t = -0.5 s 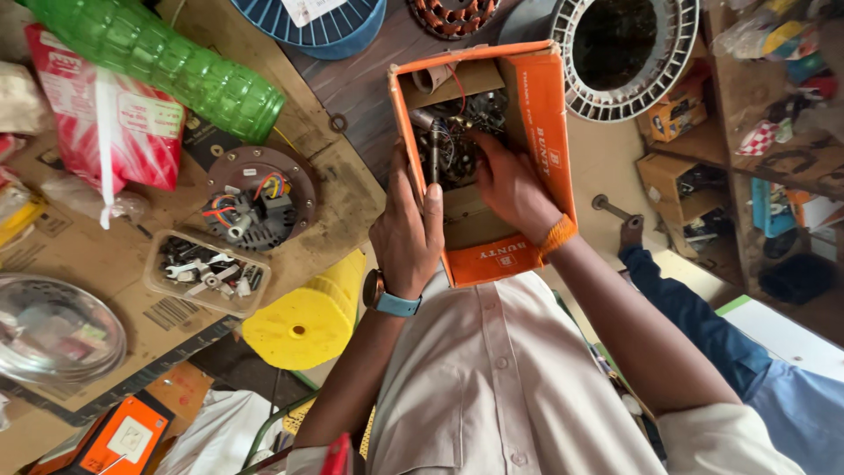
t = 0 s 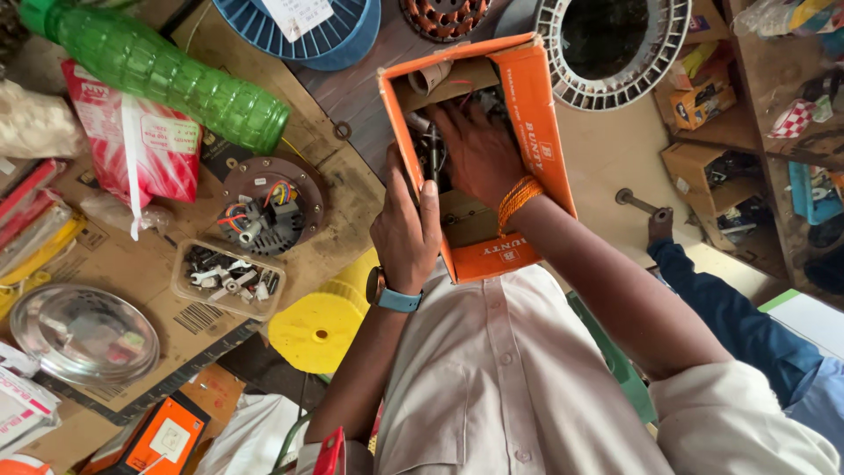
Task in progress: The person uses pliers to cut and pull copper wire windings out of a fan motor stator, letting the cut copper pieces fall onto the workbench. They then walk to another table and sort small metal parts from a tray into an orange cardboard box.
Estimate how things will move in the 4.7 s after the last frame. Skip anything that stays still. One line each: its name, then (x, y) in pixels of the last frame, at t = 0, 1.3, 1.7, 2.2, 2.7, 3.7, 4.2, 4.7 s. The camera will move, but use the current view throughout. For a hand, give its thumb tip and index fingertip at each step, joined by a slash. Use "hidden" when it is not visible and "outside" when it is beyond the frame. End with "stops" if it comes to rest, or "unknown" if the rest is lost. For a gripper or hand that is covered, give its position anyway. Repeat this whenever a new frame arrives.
right hand: (454, 164)/(435, 105) (467, 174)/(452, 139) (491, 120)/(476, 52) (462, 136)/(443, 74) (475, 153)/(464, 111) (470, 95)/(467, 56) unknown

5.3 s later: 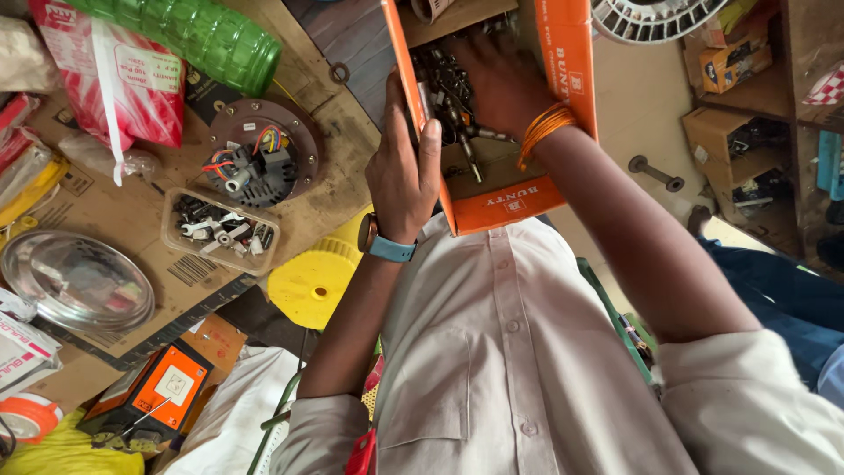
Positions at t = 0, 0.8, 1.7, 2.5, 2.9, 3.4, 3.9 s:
small silver metal ring: hidden hidden hidden hidden hidden (493, 106) (493, 128)
right hand: (483, 100)/(453, 42) (509, 87)/(497, 28) (492, 103)/(469, 63) (503, 37)/outside (506, 37)/(497, 13) (525, 97)/(497, 82) (514, 121)/(499, 101)

